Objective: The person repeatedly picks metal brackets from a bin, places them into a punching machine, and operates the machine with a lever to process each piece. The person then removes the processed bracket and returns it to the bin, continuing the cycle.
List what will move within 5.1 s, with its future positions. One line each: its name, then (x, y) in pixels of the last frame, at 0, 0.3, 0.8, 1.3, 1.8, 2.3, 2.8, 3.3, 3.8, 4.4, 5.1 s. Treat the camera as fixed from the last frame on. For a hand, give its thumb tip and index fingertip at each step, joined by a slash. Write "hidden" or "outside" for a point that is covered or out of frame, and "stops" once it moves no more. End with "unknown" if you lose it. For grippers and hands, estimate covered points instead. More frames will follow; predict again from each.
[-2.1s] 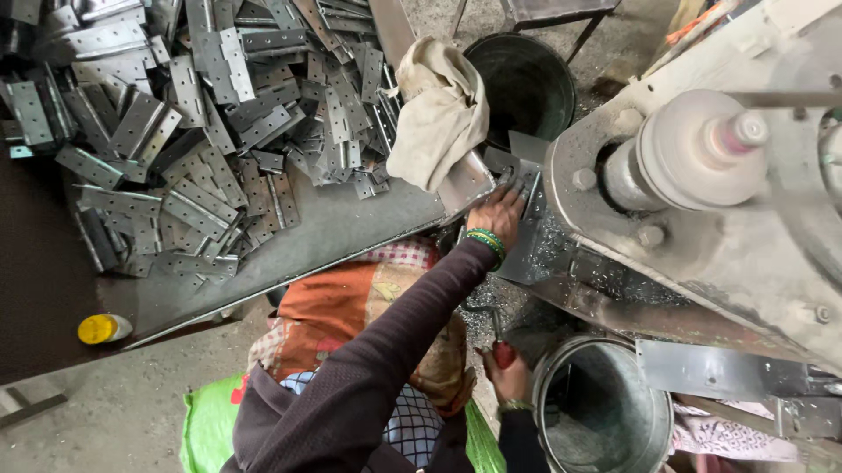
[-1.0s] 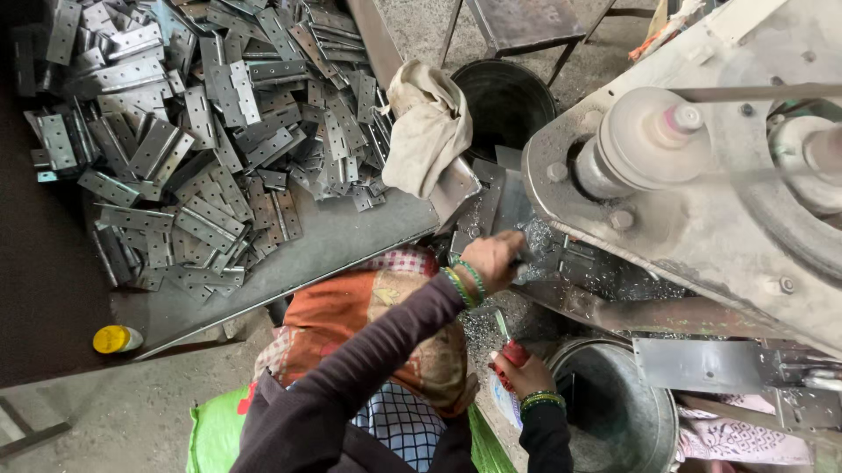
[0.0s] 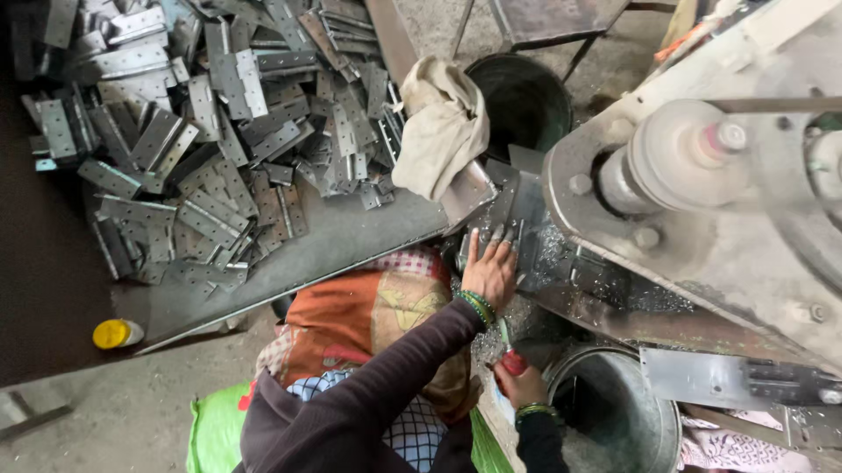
crank handle with red grip: (513, 360) (511, 358) (519, 354) (519, 353) (511, 354) (509, 351) (506, 353) (505, 353) (512, 356) (493, 368) (497, 365)
steel hinge: (508, 242) (509, 241) (513, 230) (515, 222) (510, 212) (515, 208) (516, 210) (521, 199) (518, 180) hidden hidden
steel hinge: (288, 213) (288, 213) (288, 213) (288, 213) (288, 213) (288, 213) (288, 213) (288, 213) (288, 213) (272, 209) (333, 236)
left hand: (507, 274)/(512, 248) (506, 275)/(510, 252) (512, 259)/(515, 232) (508, 248)/(513, 224) (502, 250)/(510, 223) (508, 248)/(514, 222) (509, 253)/(512, 228) (510, 246)/(517, 222) (513, 245)/(524, 211) (287, 242)/(256, 218) (324, 260)/(297, 230)
right hand: (500, 362)/(508, 369) (497, 357)/(507, 363) (492, 360)/(504, 366) (492, 362)/(503, 372) (492, 356)/(505, 358) (498, 348)/(506, 348) (497, 349)/(511, 352) (493, 352)/(507, 355) (494, 361)/(505, 365) (483, 381)/(465, 370) (474, 367)/(481, 370)

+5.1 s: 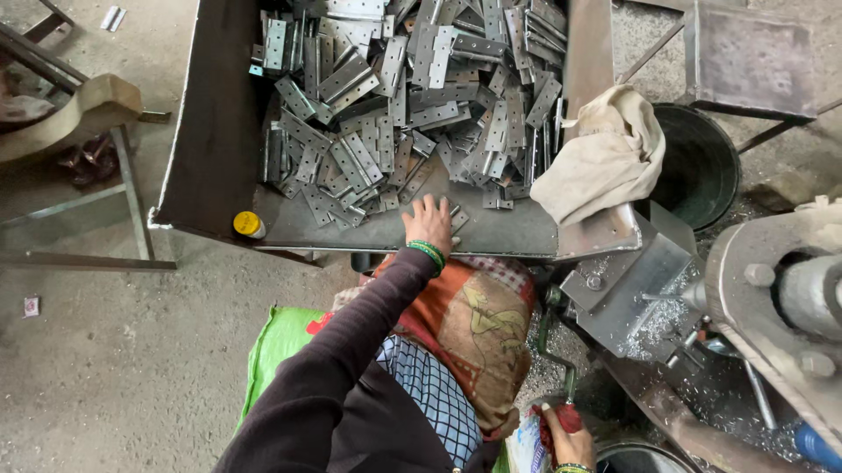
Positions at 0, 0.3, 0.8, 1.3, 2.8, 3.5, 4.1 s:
crank handle with red grip: (568, 414) (570, 416) (586, 410) (591, 413) (606, 417) (586, 411) (577, 406)
steel hinge: (451, 219) (449, 218) (609, 292) (632, 310) (652, 305) (644, 300) (645, 295)
left hand: (451, 238)/(441, 202) (443, 223)/(429, 197) (617, 294)/(605, 268) (628, 346)/(671, 316) (637, 331)/(656, 306) (635, 324)/(644, 303) (626, 328)/(644, 303)
right hand: (545, 403)/(547, 410) (549, 408)/(554, 414) (566, 406)/(569, 423) (571, 406)/(573, 422) (589, 409)/(604, 419) (580, 406)/(591, 412) (574, 402)/(586, 412)

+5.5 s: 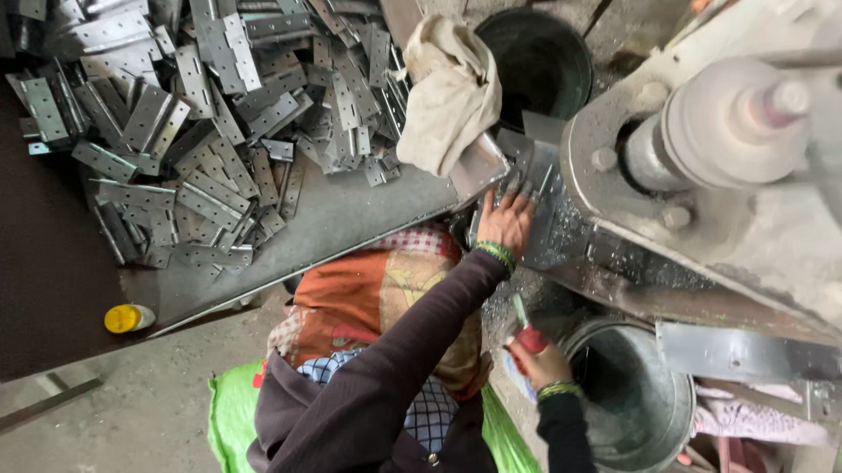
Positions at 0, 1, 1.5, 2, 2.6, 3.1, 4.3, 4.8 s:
crank handle with red grip: (529, 338) (531, 351) (544, 342) (543, 346) (545, 344) (544, 342) (519, 341) (518, 340)
steel hinge: (534, 181) (540, 191) (539, 217) (535, 267) (528, 250) (510, 241) (523, 222) (529, 210)
left hand: (522, 219)/(535, 191) (510, 277)/(522, 243) (538, 275)/(530, 218) (527, 271)/(544, 257) (537, 275)/(542, 247) (517, 282)/(519, 243) (511, 261)/(519, 230) (517, 244)/(522, 223)
right hand: (509, 343)/(519, 344) (513, 354)/(521, 353) (524, 342)/(539, 350) (523, 349)/(532, 348) (522, 350)/(530, 347) (525, 343)/(540, 346) (508, 342)/(525, 338) (509, 338)/(523, 335)

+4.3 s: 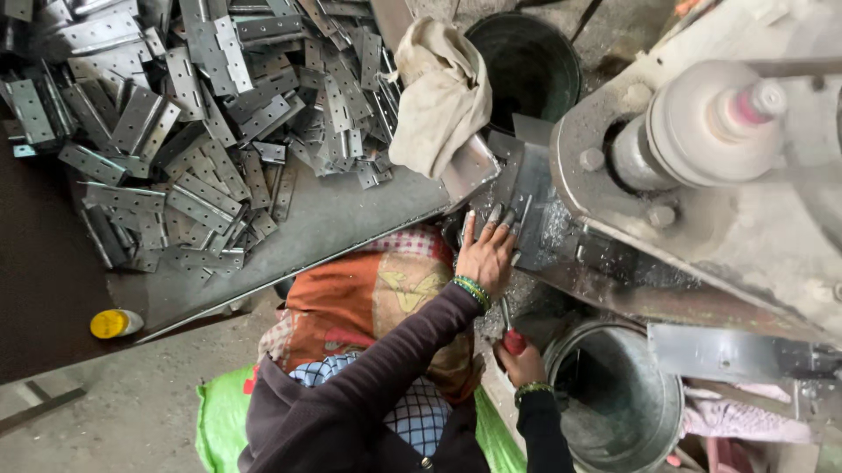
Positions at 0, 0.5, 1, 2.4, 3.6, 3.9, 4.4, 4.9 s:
crank handle with red grip: (513, 339) (511, 338) (512, 337) (483, 362) (450, 336) (459, 347) (482, 366) (486, 361)
steel hinge: (516, 221) (521, 209) (525, 192) hidden hidden hidden hidden hidden
steel hinge: hidden hidden hidden hidden (46, 272) (60, 275) (86, 286) (116, 274)
left hand: (504, 259)/(512, 229) (510, 242)/(515, 222) (509, 231)/(517, 204) (326, 275)/(329, 257) (197, 252)/(176, 253) (97, 258)/(31, 278) (121, 286)/(70, 299) (129, 272)/(86, 283)
right hand: (502, 340)/(519, 336) (503, 337)/(517, 333) (504, 337)/(520, 334) (458, 346)/(467, 350) (423, 335)/(434, 343) (425, 341)/(435, 349) (437, 348)/(446, 356) (455, 356)/(462, 365)

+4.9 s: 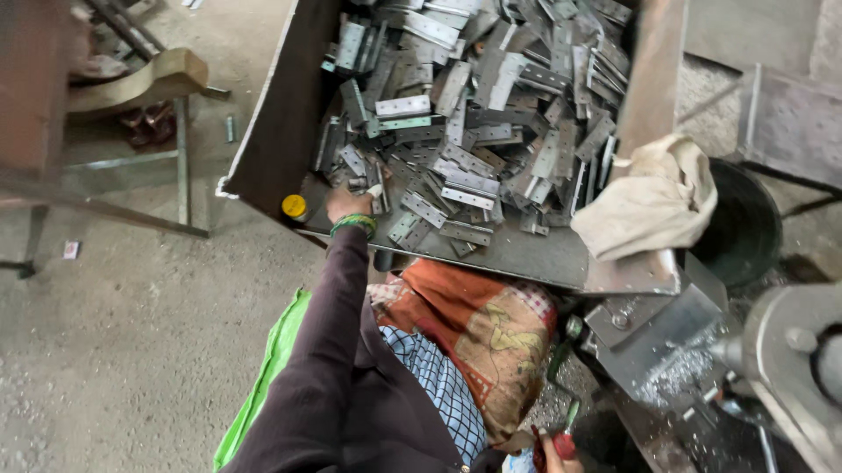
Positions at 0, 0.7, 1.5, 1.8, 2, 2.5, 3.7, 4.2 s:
crank handle with red grip: (564, 441) (602, 461) (607, 447) (616, 450) (603, 442) (604, 445) (596, 436) (602, 435)
steel hinge: (370, 183) (664, 358) (694, 352) (694, 348) (701, 344) (697, 337) (703, 319) (714, 311)
left hand: (381, 187)/(350, 177) (682, 380)/(666, 343) (680, 382)/(695, 348) (667, 367)/(686, 346) (677, 367)/(696, 345) (673, 361)/(690, 343) (675, 341)/(698, 323) (698, 328)/(716, 312)
right hand: (539, 416)/(536, 428) (585, 450)/(591, 456) (600, 440)/(612, 449) (588, 434)/(592, 444) (591, 431)/(602, 442) (596, 439)/(605, 450) (590, 428)/(599, 437) (593, 428)/(601, 436)

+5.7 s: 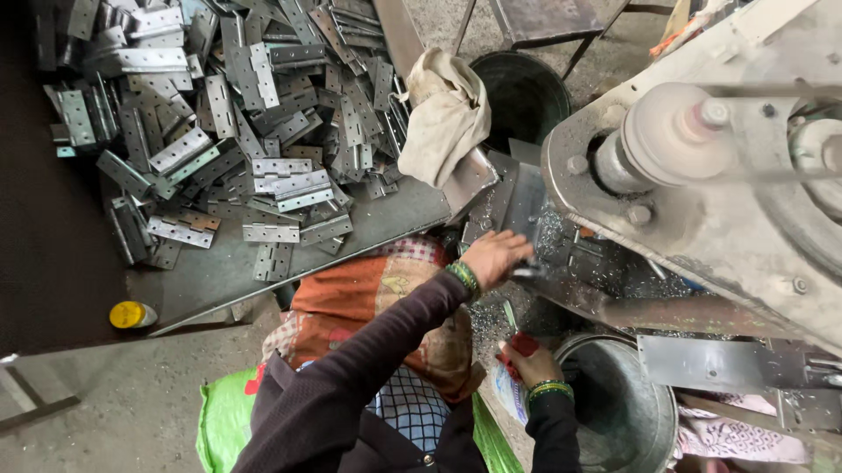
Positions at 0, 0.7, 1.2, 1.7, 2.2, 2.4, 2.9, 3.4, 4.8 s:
crank handle with red grip: (520, 342) (529, 327) (517, 329) (508, 331) (508, 329) (517, 328) (509, 329) (505, 327) (496, 344)
steel hinge: (524, 263) (509, 225) (510, 215) (509, 214) (514, 204) (515, 202) (515, 191) (517, 190) hidden
steel hinge: (325, 230) (325, 230) (325, 230) (325, 230) (325, 230) (325, 230) (325, 230) (325, 230) (339, 209)
left hand: (518, 264)/(529, 252) (512, 251)/(515, 224) (510, 248)/(513, 216) (505, 249)/(508, 219) (511, 234)/(515, 215) (503, 232)/(509, 213) (502, 230)/(514, 206) (508, 228)/(514, 208) (342, 231)/(346, 219)
right hand: (503, 344)/(513, 351) (510, 336)/(516, 346) (499, 332)/(510, 334) (495, 329)/(509, 329) (499, 328)/(511, 328) (494, 334)/(503, 334) (498, 329)/(506, 337) (495, 324)/(508, 326) (474, 345)/(486, 351)

